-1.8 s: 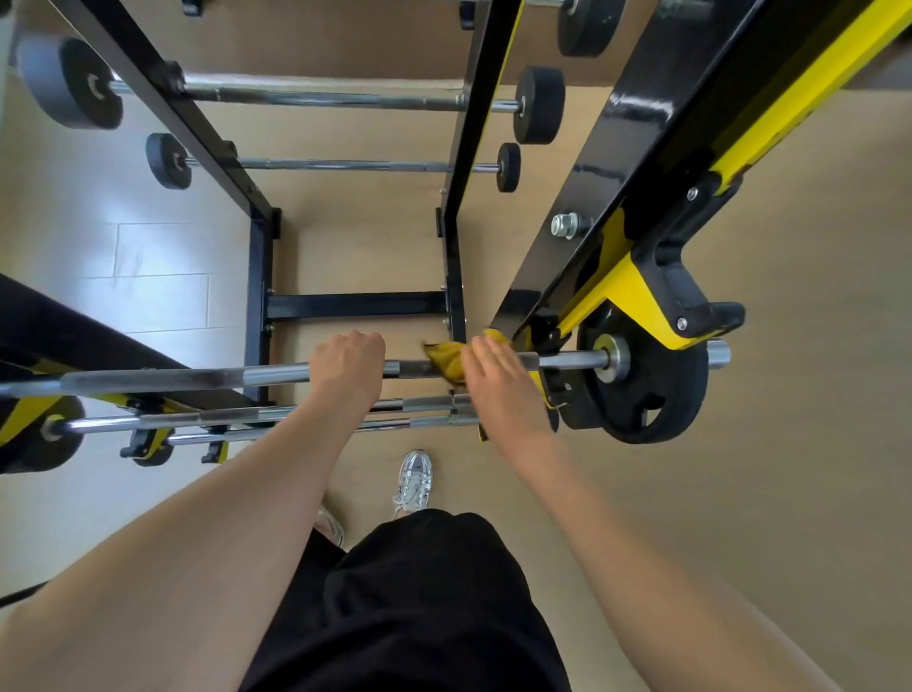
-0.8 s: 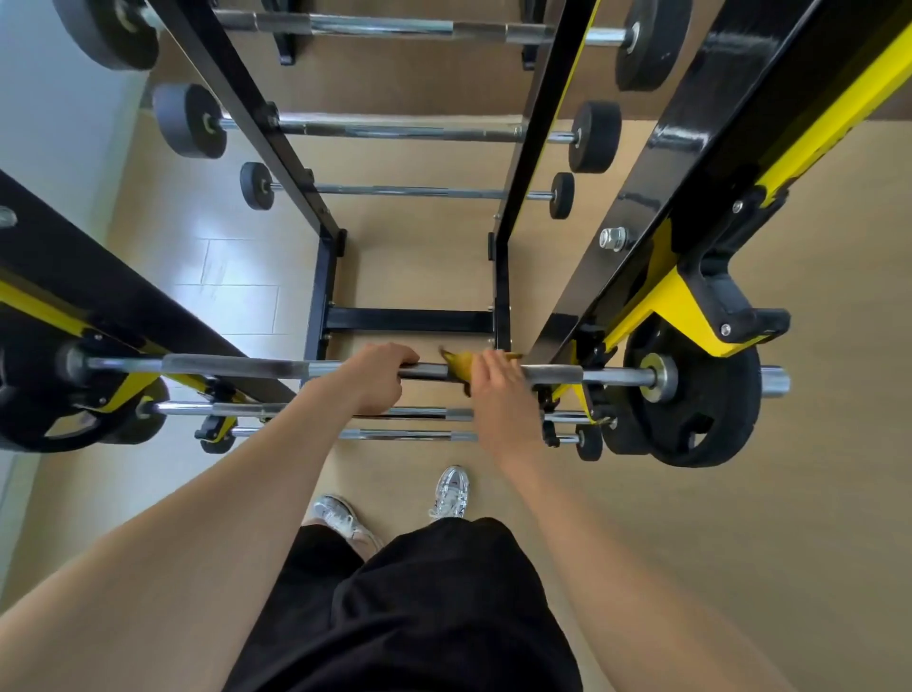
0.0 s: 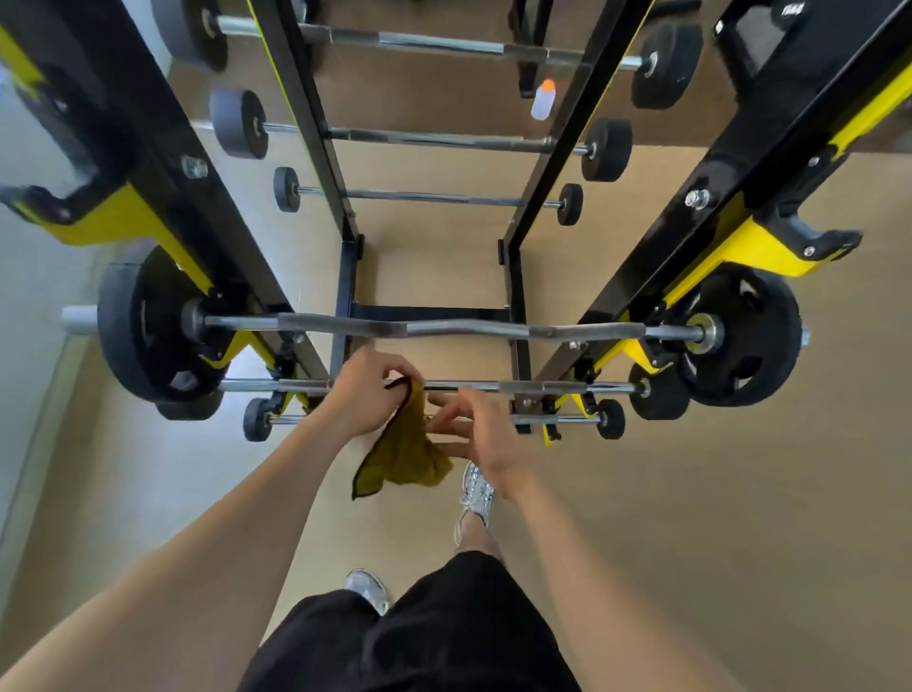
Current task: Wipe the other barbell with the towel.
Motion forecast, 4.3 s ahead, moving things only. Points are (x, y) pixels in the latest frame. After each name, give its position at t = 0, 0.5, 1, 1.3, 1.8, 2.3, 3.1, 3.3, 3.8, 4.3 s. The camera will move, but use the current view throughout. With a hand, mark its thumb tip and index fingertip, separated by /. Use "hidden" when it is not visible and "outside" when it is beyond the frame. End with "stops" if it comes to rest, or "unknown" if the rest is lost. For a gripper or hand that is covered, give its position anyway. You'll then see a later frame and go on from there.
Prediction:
yellow towel with dark edging: (400, 447) (430, 435) (437, 386) (400, 398) (428, 405) (407, 421) (285, 399) (336, 409) (313, 409) (230, 387)
left hand: (408, 385)/(423, 385) (407, 386)/(427, 390) (418, 371)/(424, 371) (383, 360)/(400, 356) (379, 368)/(384, 376) (380, 373)/(381, 384) (260, 401)/(262, 391) (258, 399)/(259, 395) (261, 401)/(256, 387) (222, 407)/(210, 392)
right hand: (450, 390)/(427, 422) (442, 421)/(452, 433) (454, 365)/(462, 366) (401, 386)/(411, 386) (428, 378)/(441, 390) (385, 396)/(398, 391) (267, 393)/(289, 377) (311, 394)/(328, 382) (288, 392)/(289, 381) (233, 385)/(235, 380)

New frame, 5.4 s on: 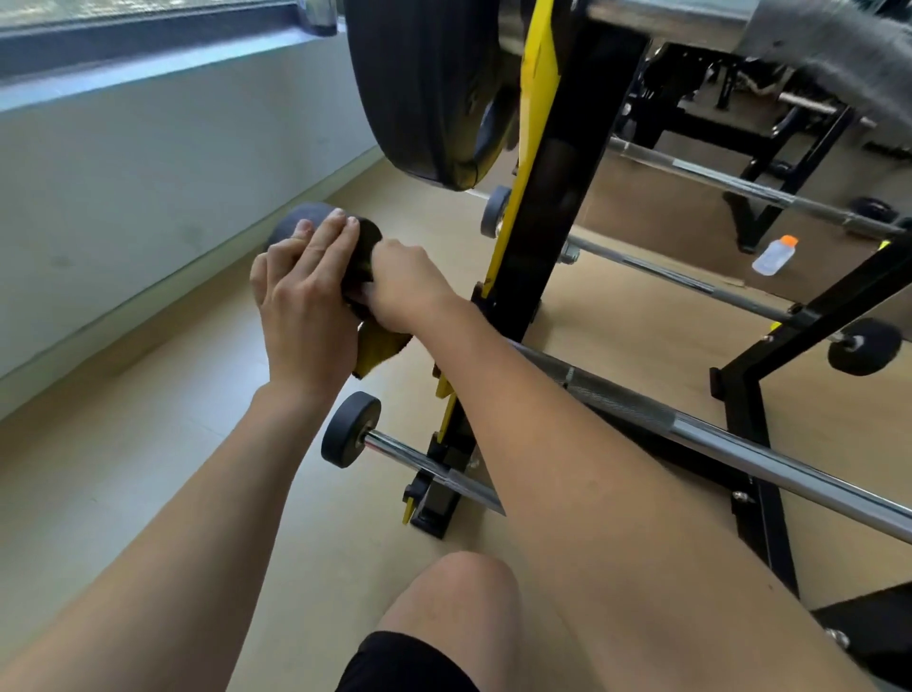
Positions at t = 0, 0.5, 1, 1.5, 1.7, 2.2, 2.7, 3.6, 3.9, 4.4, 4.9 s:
yellow towel with dark edging: (378, 342) (384, 346) (414, 366) (444, 315) (503, 351) (486, 332) (575, 398) (543, 389) (572, 395) (609, 415) (584, 390)
left hand: (343, 261)/(342, 221) (340, 264)/(340, 220) (345, 272)/(339, 219) (385, 283)/(396, 260) (460, 312)/(476, 301) (456, 326)/(476, 312) (463, 330)/(478, 314) (460, 328)/(482, 310) (463, 330)/(480, 311) (464, 327)/(482, 310) (467, 328)/(469, 314)
right hand: (360, 290)/(376, 271) (379, 305)/(370, 295) (404, 329)/(405, 309) (464, 358)/(444, 343) (532, 372)/(518, 346) (504, 354)/(504, 333) (605, 408)/(613, 402) (575, 401)/(571, 377) (599, 402)/(603, 392) (616, 402)/(629, 388) (485, 351)/(501, 336)

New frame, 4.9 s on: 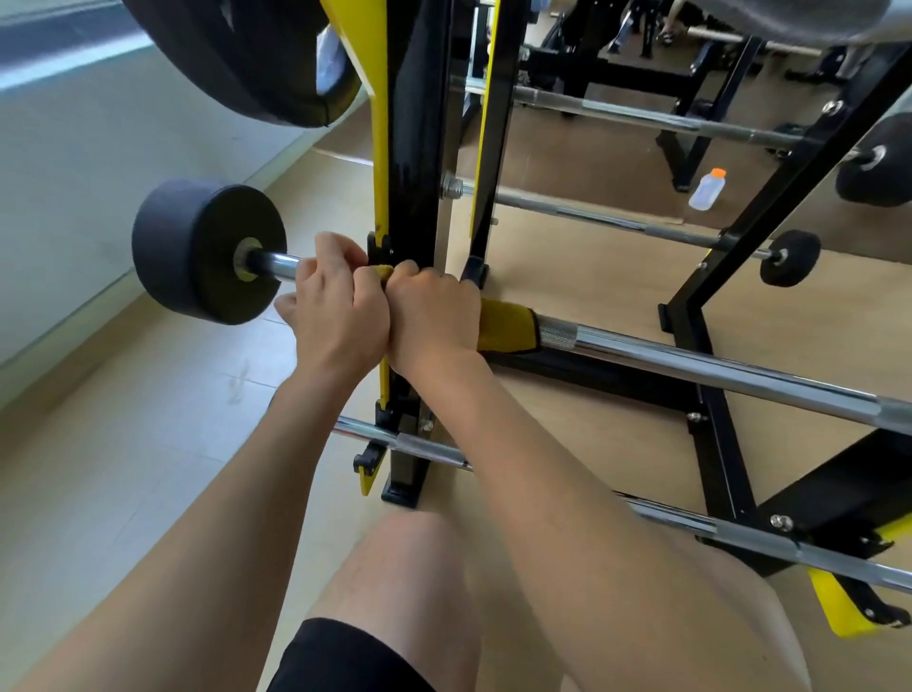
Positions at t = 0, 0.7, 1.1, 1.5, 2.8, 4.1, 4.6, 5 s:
yellow towel with dark edging: (497, 324) (712, 363) (891, 388) outside (874, 388) hidden outside (893, 394)
left hand: (358, 274)/(362, 263) (664, 289)/(662, 293) (857, 364)/(826, 387) (853, 373)/(815, 401) (835, 408)/(796, 406) (853, 398)/(811, 399) (855, 393)/(811, 403) (845, 397)/(805, 404)
right hand: (393, 301)/(407, 284) (735, 339)/(761, 387) outside/(898, 427) outside (891, 396)/(896, 419) unknown

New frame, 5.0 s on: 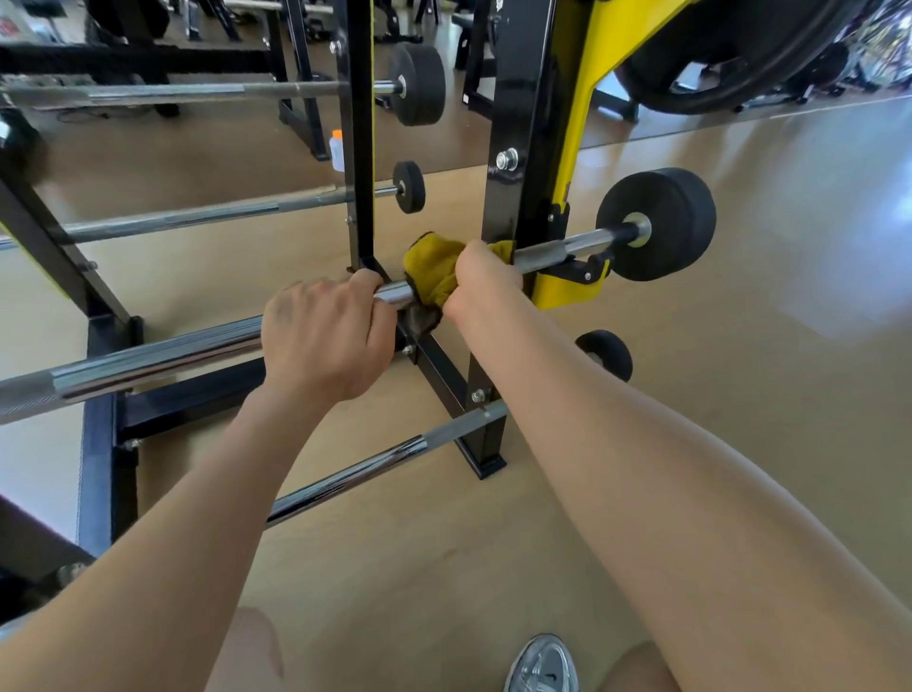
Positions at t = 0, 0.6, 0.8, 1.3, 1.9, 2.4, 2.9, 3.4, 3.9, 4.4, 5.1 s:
yellow towel with dark edging: (439, 267) (408, 351) (419, 430) (364, 439) (374, 456) (352, 476) (328, 494) (267, 536) (454, 428) (562, 361) (541, 370)
left hand: (373, 293)/(366, 313) (391, 271)/(369, 287) (405, 342)/(416, 324) (347, 407)/(347, 406) (376, 418)/(376, 413) (347, 451)/(324, 462) (265, 460)/(282, 454) (210, 466)/(234, 460) (386, 445)/(397, 440) (476, 432)/(474, 420) (484, 419)/(478, 413)
right hand: (477, 252)/(473, 267) (408, 339)/(400, 361) (404, 370)/(413, 401) (360, 419)/(353, 418) (370, 429)/(370, 432) (382, 452)/(377, 449) (330, 473)/(335, 472) (253, 535)/(243, 506) (463, 430)/(449, 415) (585, 366)/(578, 358) (535, 391)/(538, 388)

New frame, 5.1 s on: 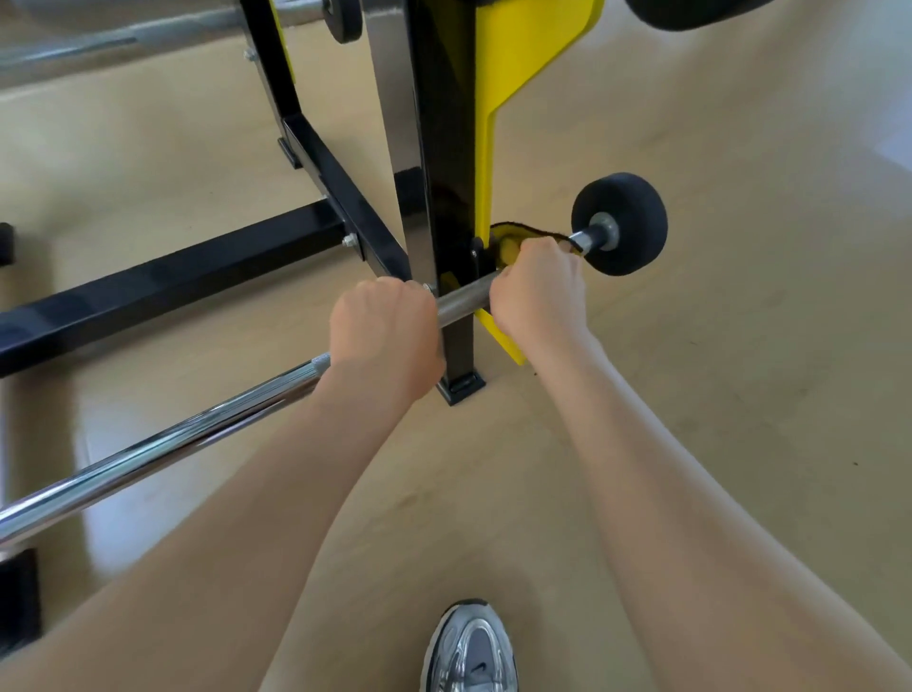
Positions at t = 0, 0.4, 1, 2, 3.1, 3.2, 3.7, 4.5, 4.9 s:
yellow towel with dark edging: (516, 243) (518, 247) (548, 281) (339, 334) (319, 342) (394, 301) (332, 340) (335, 345) (464, 293)
left hand: (421, 327)/(409, 319) (419, 333)/(415, 324) (417, 329)/(408, 307) (332, 400)/(301, 379) (312, 385)/(291, 385) (314, 401)/(294, 403) (304, 383)/(279, 389) (312, 394)/(291, 394) (288, 397)/(276, 409)
right hand: (505, 279)/(512, 274) (496, 263)/(501, 276) (584, 252)/(568, 244) (364, 367)/(343, 336) (351, 375)/(335, 335) (429, 333)/(423, 287) (354, 382)/(339, 331) (364, 376)/(346, 338) (435, 352)/(485, 289)

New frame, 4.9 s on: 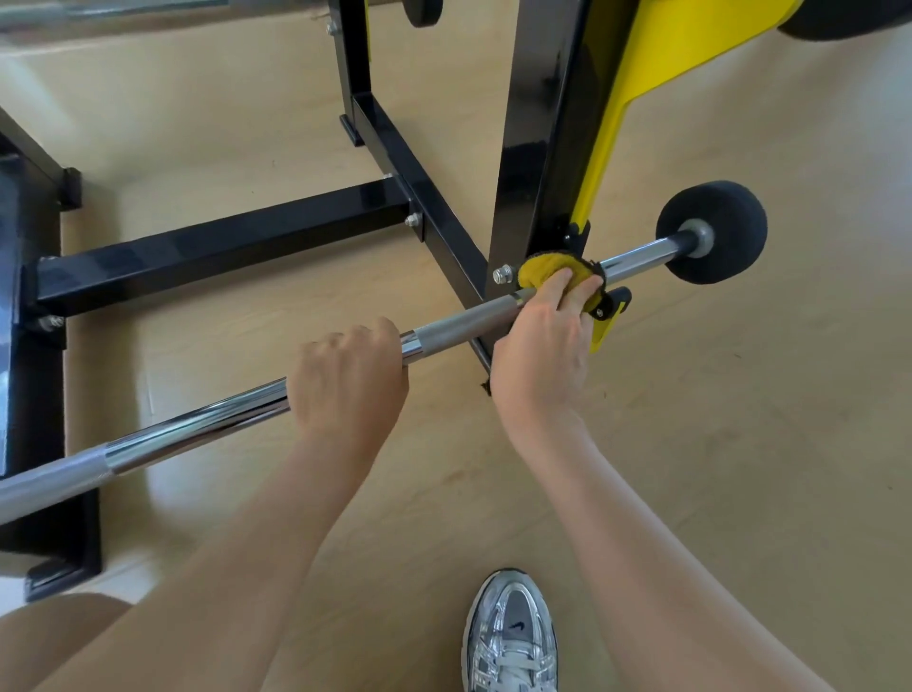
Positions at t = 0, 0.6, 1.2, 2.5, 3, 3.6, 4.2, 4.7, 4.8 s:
yellow towel with dark edging: (556, 275) (528, 279) (494, 293) (300, 352) outside outside outside outside outside
left hand: (379, 356)/(372, 365) (360, 370)/(367, 373) (365, 369)/(370, 368) (295, 393)/(282, 349) outside outside outside outside outside
right hand: (518, 330)/(578, 274) (501, 319)/(546, 267) (499, 331)/(514, 273) (298, 374)/(286, 379) outside outside outside outside outside

